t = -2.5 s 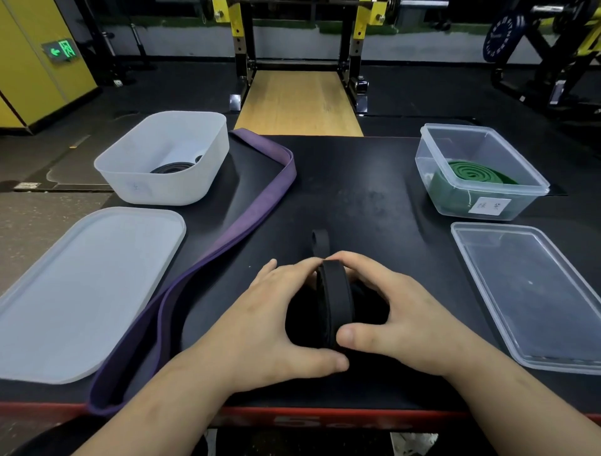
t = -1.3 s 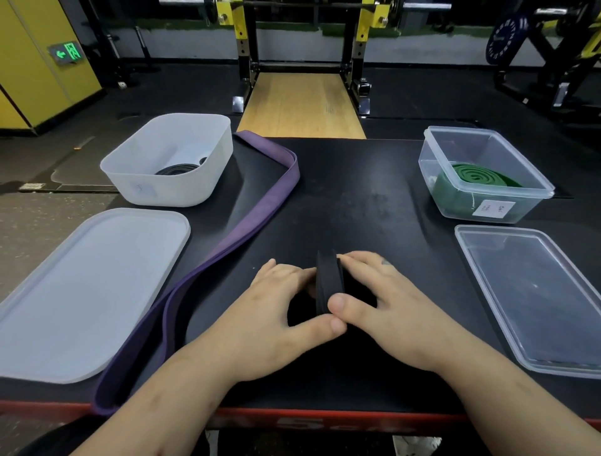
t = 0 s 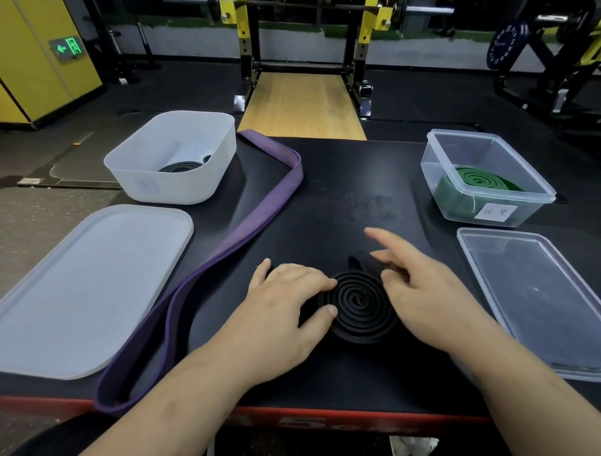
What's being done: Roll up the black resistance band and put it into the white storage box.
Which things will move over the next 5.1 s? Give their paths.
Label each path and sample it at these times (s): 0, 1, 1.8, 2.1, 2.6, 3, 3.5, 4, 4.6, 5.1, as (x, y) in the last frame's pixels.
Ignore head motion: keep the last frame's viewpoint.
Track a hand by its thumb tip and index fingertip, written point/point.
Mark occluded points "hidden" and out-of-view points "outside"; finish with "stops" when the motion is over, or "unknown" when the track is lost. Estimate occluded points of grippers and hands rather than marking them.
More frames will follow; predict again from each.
black resistance band: (358, 303) (362, 300) (356, 302) (347, 299) (346, 295) (261, 194) (177, 130) (181, 156) (184, 155) (188, 152)
left hand: (334, 307)/(338, 280) (340, 308)/(344, 280) (341, 307)/(343, 280) (332, 301)/(332, 268) (330, 298)/(324, 260) (226, 185)/(231, 186) (156, 155)/(144, 176) (159, 163)/(148, 187) (160, 162)/(148, 186) (161, 167)/(172, 164)
right hand: (380, 269)/(362, 231) (365, 259)/(369, 243) (342, 350)/(341, 256) (335, 333)/(337, 253) (332, 329)/(332, 256) (232, 218)/(244, 157) (155, 138)/(169, 106) (161, 162)/(184, 143) (190, 152)/(178, 142) (182, 143)/(176, 124)

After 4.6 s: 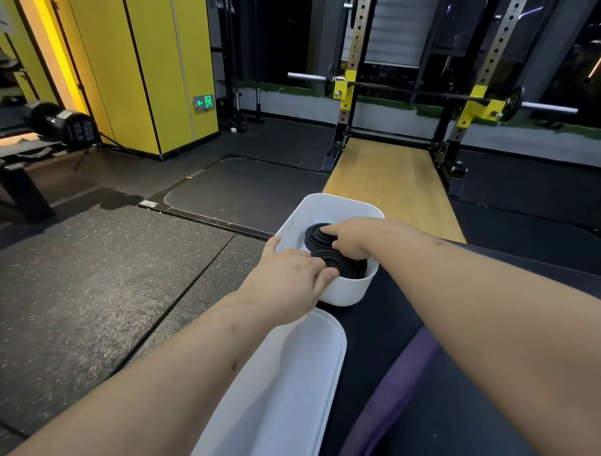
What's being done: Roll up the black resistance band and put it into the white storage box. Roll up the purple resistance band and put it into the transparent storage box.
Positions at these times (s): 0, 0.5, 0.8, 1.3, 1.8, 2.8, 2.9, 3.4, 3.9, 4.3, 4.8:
purple resistance band: (413, 362) (413, 362) (413, 362) (472, 409) (501, 444) (520, 309) (514, 337) (525, 277) (491, 361) (531, 368) (499, 370)
left hand: (329, 264)/(308, 284) (349, 284)/(349, 274) (383, 414)/(364, 412) outside outside (598, 412)/(592, 420) (596, 455)/outside (595, 375)/outside outside outside outside
right hand: (337, 242)/(322, 226) (366, 254)/(355, 227) (427, 387)/(410, 330) outside outside (533, 278)/(533, 268) (521, 318)/(517, 316) (564, 232)/(569, 188) (509, 351)/(517, 356) (550, 373)/(511, 350) (522, 318)/(489, 326)

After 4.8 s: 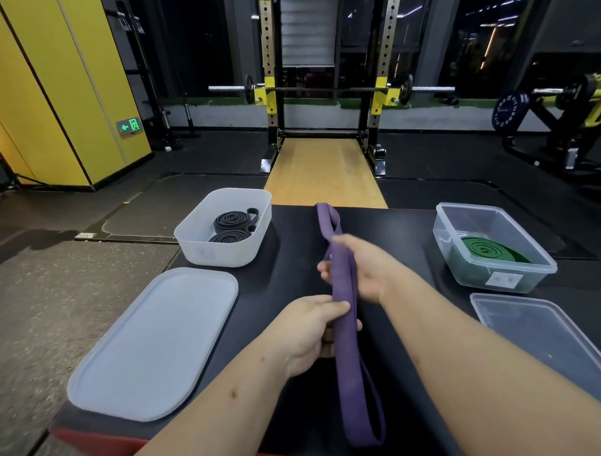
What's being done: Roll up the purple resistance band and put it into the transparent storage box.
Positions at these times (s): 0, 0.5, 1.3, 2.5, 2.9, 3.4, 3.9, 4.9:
purple resistance band: (343, 282) (340, 230) (344, 268) (358, 266) (361, 256) (353, 274) (359, 267) (361, 298)
left hand: (348, 306)/(357, 311) (342, 260)/(350, 267) (346, 290)/(344, 292) (345, 353)/(359, 345) (346, 346)/(357, 342) (354, 357)/(366, 353) (354, 366)/(362, 357) (376, 401)/(390, 411)
right hand: (330, 240)/(326, 253) (338, 198)/(330, 195) (347, 269)/(347, 274) (367, 270)/(362, 268) (367, 222)/(365, 196) (354, 270)/(350, 253) (363, 235)/(361, 213) (375, 338)/(365, 328)

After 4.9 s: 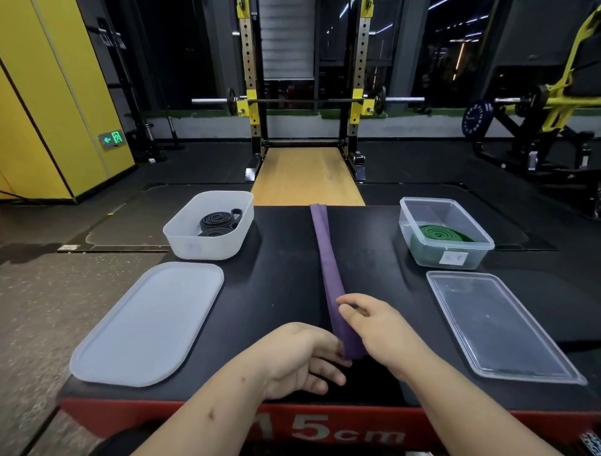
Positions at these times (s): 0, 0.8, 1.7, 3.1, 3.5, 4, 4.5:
purple resistance band: (330, 273) (338, 290) (340, 291) (341, 279) (338, 278) (336, 274) (335, 272)
left hand: (341, 352)/(352, 359) (353, 369)/(345, 361) (360, 389)/(353, 383) (355, 365)/(353, 360) (349, 357)/(350, 350) (350, 357)/(351, 345) (354, 351)/(348, 330)
right hand: (342, 306)/(334, 300) (354, 369)/(353, 353) (360, 393)/(360, 382) (358, 380)/(356, 362) (355, 358)/(348, 344) (354, 343)/(344, 335) (351, 351)/(342, 326)

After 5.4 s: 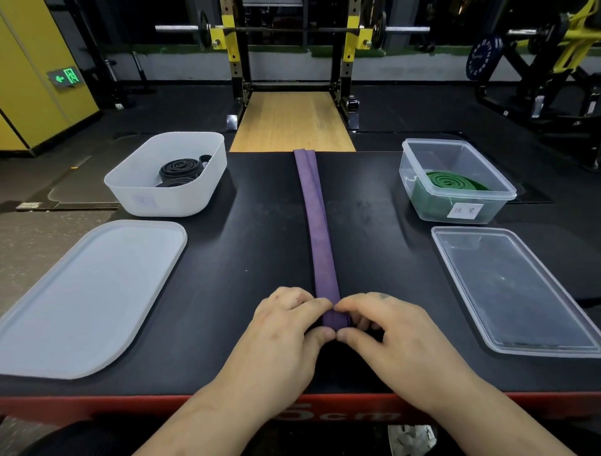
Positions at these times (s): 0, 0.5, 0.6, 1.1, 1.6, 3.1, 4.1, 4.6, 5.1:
left hand: (333, 329)/(334, 306) (331, 315)/(328, 284) (330, 320)/(330, 285) (325, 312)/(327, 278) (334, 343)/(330, 301) (331, 336)/(331, 290) (324, 306)/(324, 266) (331, 337)/(328, 284) (328, 319)/(323, 272)
right hand: (339, 333)/(331, 308) (338, 319)/(330, 293) (337, 312)/(327, 289) (335, 306)/(324, 280) (337, 330)/(326, 303) (336, 325)/(327, 298) (331, 310)/(324, 264) (336, 329)/(325, 301) (332, 320)/(327, 275)

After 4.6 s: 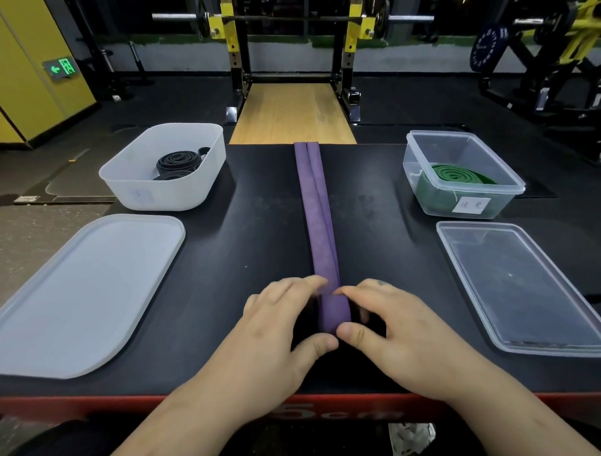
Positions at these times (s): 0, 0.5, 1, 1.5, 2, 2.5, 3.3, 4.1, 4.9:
left hand: (335, 336)/(332, 280) (332, 317)/(327, 267) (331, 303)/(333, 259) (338, 313)/(340, 270) (338, 319)/(334, 262) (340, 315)/(334, 275) (338, 304)/(327, 262) (340, 323)/(335, 269) (340, 315)/(331, 263)
right hand: (340, 327)/(329, 297) (336, 318)/(331, 271) (336, 311)/(329, 261) (341, 326)/(334, 277) (345, 312)/(335, 275) (340, 332)/(332, 281) (338, 304)/(334, 268) (347, 329)/(340, 282) (341, 250)/(343, 250)

